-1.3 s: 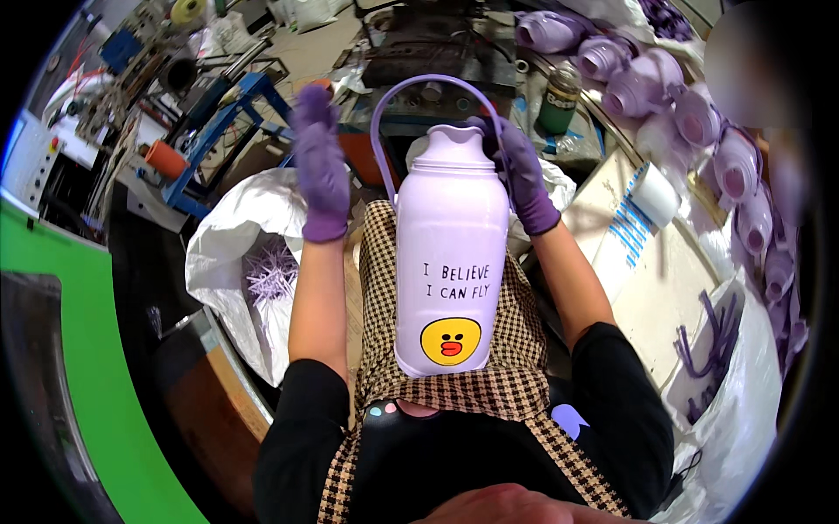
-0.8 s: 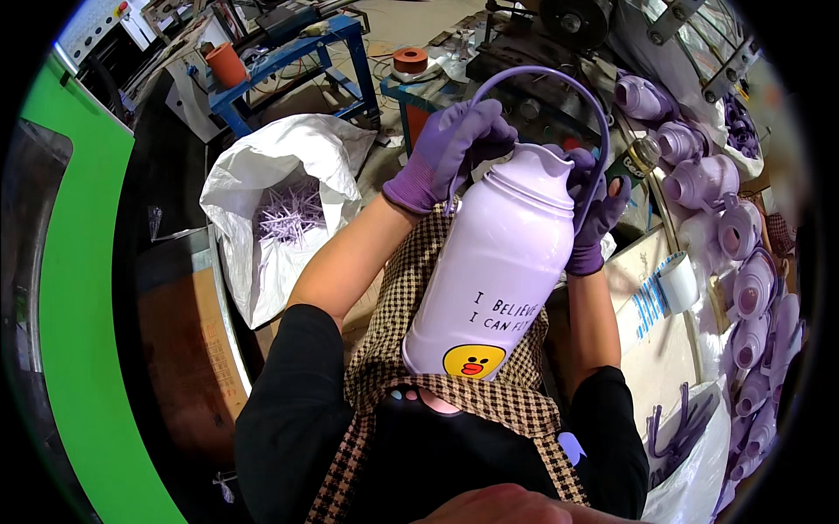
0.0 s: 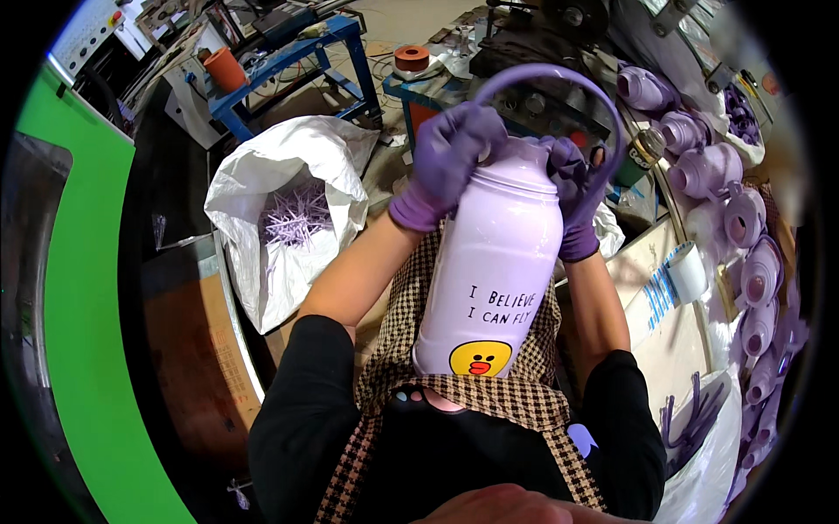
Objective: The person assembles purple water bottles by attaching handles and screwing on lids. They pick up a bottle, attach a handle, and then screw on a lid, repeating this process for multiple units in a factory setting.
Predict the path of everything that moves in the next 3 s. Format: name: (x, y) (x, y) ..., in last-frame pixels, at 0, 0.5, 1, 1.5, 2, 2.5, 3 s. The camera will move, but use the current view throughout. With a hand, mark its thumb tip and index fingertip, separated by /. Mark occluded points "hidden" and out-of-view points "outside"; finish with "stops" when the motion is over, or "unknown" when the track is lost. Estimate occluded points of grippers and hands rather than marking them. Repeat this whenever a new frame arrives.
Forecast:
lilac bottle with duck print and purple handle: (490, 262) (512, 263) (528, 260) (548, 234) (616, 274) hidden (797, 303)
left hand: (493, 134)/(509, 146) (523, 157)/(520, 165) (503, 109)/(529, 118) (387, 231)/(412, 213) (457, 222)/(467, 205) (500, 213)/(501, 217) (494, 241)/(494, 240)
right hand: (612, 159)/(565, 157) (539, 270)/(545, 267) (614, 185)/(599, 184) (640, 285)/(629, 284) (712, 371)/(697, 375) (777, 402)/(773, 402) (767, 324)/(772, 326)

